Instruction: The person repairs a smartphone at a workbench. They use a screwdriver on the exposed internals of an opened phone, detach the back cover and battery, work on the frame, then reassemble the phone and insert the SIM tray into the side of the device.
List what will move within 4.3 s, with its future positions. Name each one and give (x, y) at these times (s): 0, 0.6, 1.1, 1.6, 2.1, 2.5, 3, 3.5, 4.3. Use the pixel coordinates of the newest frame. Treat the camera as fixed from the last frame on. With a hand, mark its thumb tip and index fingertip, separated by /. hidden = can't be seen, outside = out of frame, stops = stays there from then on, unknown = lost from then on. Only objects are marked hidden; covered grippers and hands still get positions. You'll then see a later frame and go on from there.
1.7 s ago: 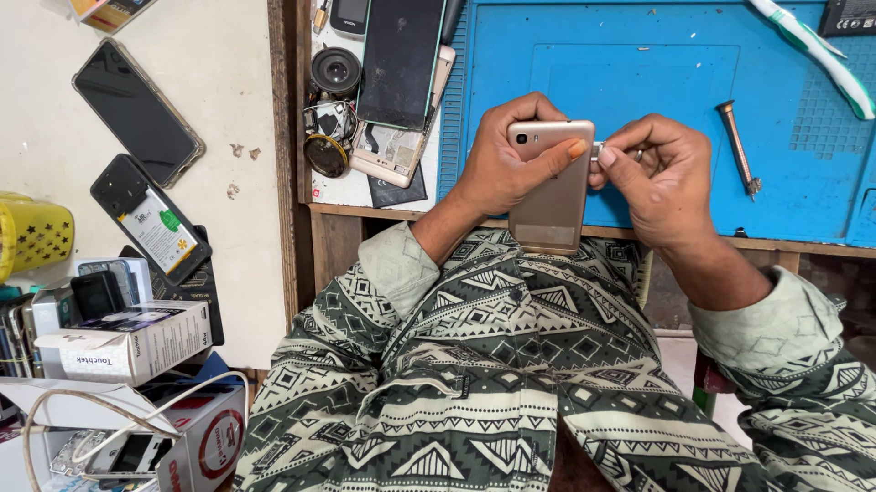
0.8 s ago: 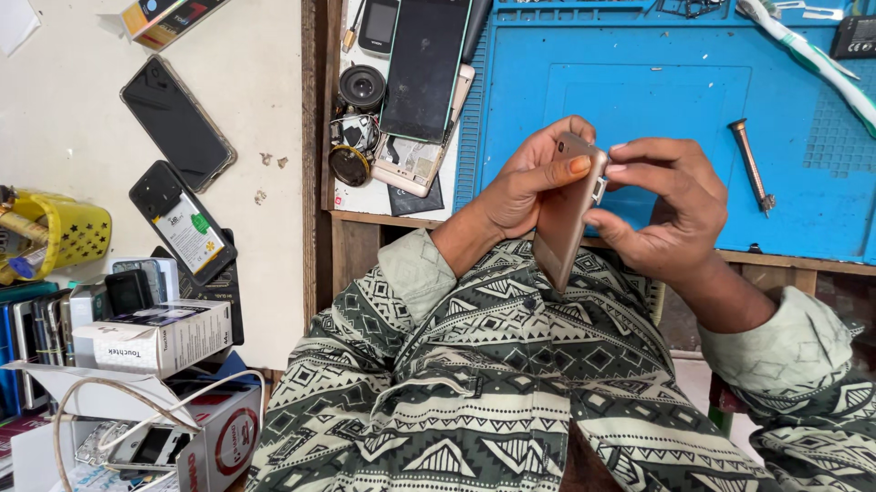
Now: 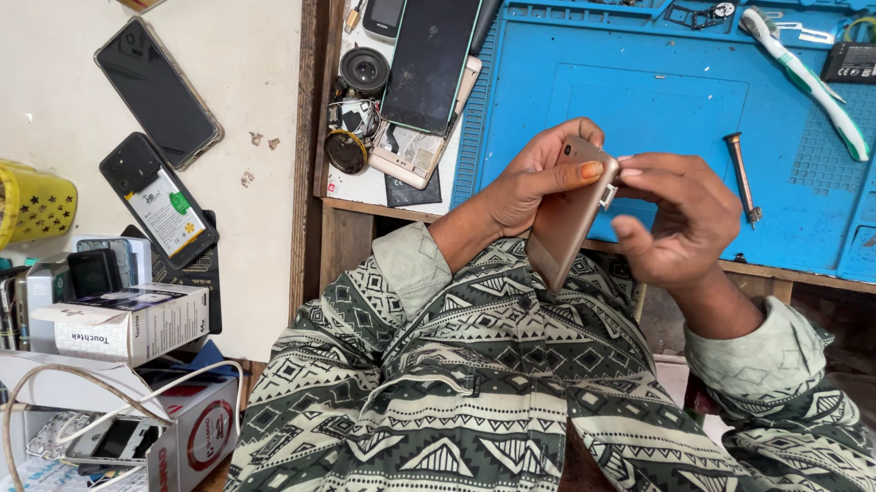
rose-gold smartphone: (569, 212) (572, 214) (580, 203) (582, 203) (546, 200) (545, 207) (543, 209) (546, 214) (561, 191)
small silver SIM tray: (608, 195) (614, 199) (628, 173) (635, 174) (649, 148) (632, 154) (631, 150) (630, 148) (633, 158)
left hand: (591, 168)/(596, 150) (598, 173)/(595, 159) (604, 154)/(595, 138) (612, 164)/(596, 140) (552, 134)/(575, 124) (543, 155)/(574, 149) (549, 158)/(566, 148) (553, 205)/(582, 171) (591, 155)/(585, 131)
right hand: (613, 217)/(627, 172) (618, 204)/(615, 153) (635, 179)/(640, 167) (640, 166)/(636, 181) (662, 142)/(663, 156) (639, 154)/(652, 158) (638, 152)/(647, 152) (633, 148)/(646, 150) (652, 151)/(647, 161)

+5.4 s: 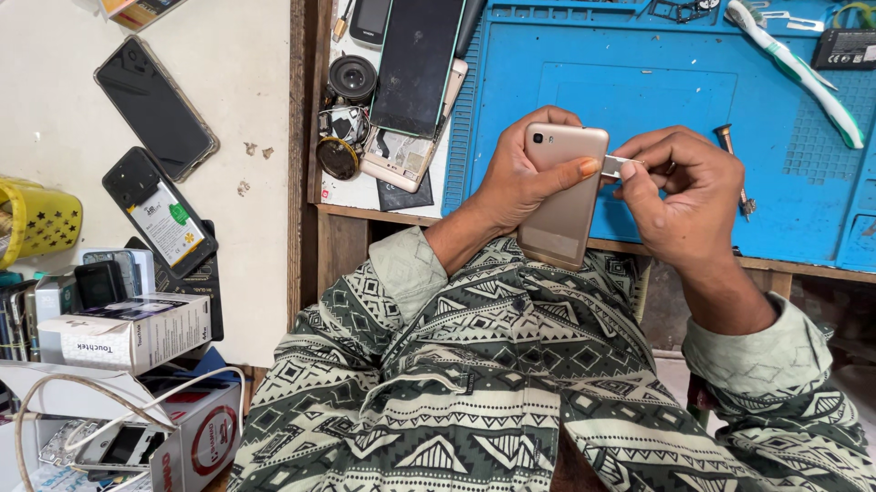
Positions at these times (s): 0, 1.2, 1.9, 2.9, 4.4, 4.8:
right hand: (628, 163)/(630, 175) (634, 161)/(622, 157) (627, 164)/(618, 167) (619, 169)/(615, 162) (621, 170)/(630, 153) (629, 169)/(635, 162)

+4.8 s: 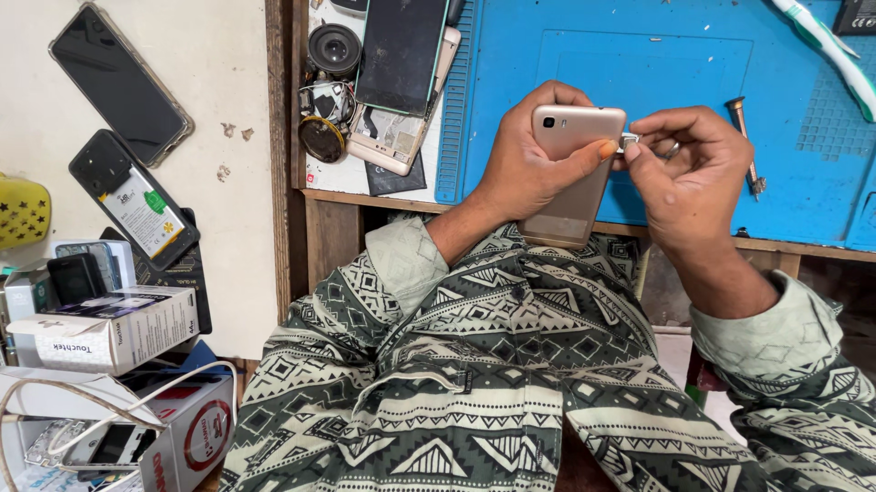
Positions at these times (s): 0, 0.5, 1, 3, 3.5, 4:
right hand: (633, 144)/(639, 137) (627, 139)/(642, 123) (633, 137)/(638, 128) (641, 127)/(631, 123) (624, 142)/(626, 126) (628, 139)/(629, 129)

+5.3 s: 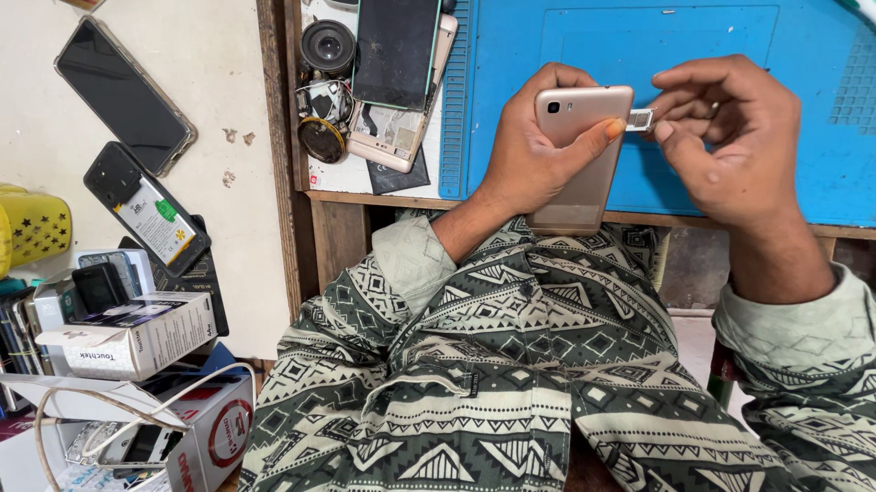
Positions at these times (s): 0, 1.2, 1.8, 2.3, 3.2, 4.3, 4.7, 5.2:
small silver SIM tray: (639, 120) (641, 123) (637, 120) (646, 120) (653, 115) (650, 116) (639, 100) (639, 103)
tiny SIM card: (638, 120) (641, 123) (639, 120) (646, 120) hidden hidden (634, 135) (630, 137)
left hand: (617, 127)/(597, 99) (617, 132)/(596, 101) (615, 129)/(595, 99) (618, 128)/(606, 96) (625, 121)/(617, 73) (622, 119)/(613, 74) (608, 106)/(596, 61) (607, 109)/(597, 63)
right hand: (666, 121)/(668, 84) (640, 126)/(647, 122) (646, 121)/(661, 106) (644, 132)/(655, 99) (684, 113)/(648, 117) (695, 118)/(692, 108) (650, 137)/(659, 130) (636, 140)/(647, 131)

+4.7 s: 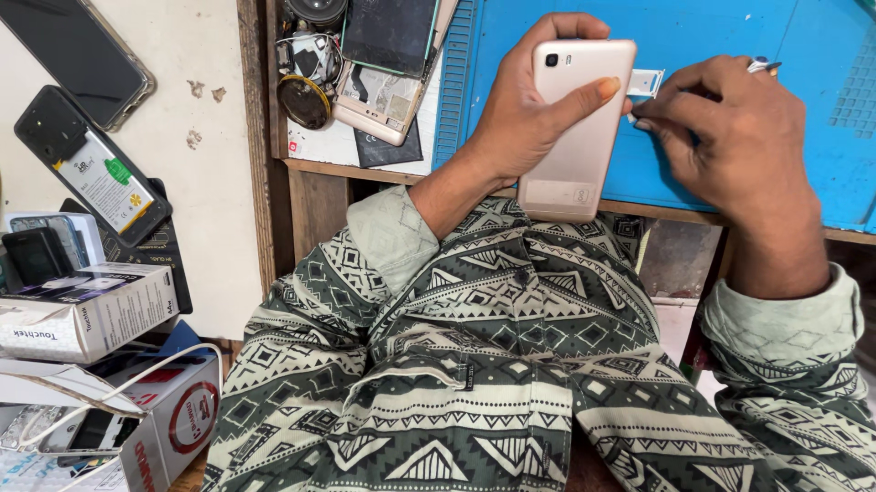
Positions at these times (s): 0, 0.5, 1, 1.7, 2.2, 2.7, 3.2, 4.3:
tiny SIM card: (634, 120) (629, 122) (726, 69) (741, 65) (739, 61) (727, 57) (722, 63) (724, 68)
right hand: (649, 124)/(660, 116) (635, 125)/(649, 116) (730, 67)/(743, 66) (741, 68)/(748, 70) (759, 60)/(745, 58) (738, 56)/(727, 46) (719, 60)/(719, 54) (723, 65)/(719, 57)

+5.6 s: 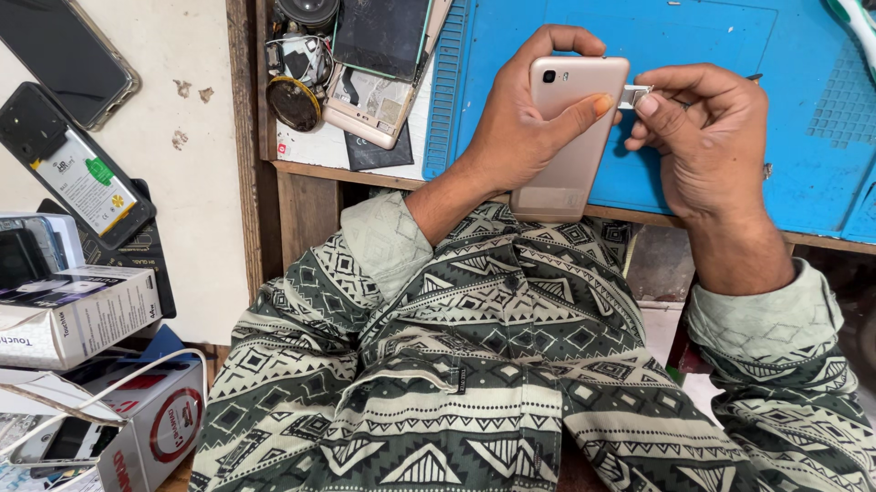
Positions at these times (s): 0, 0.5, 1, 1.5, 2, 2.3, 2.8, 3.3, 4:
right hand: (644, 98)/(646, 88) (636, 95)/(641, 78) (642, 87)/(624, 77) (649, 82)/(642, 70) (655, 85)/(658, 75) (649, 88)/(661, 72) (641, 92)/(653, 81) stops

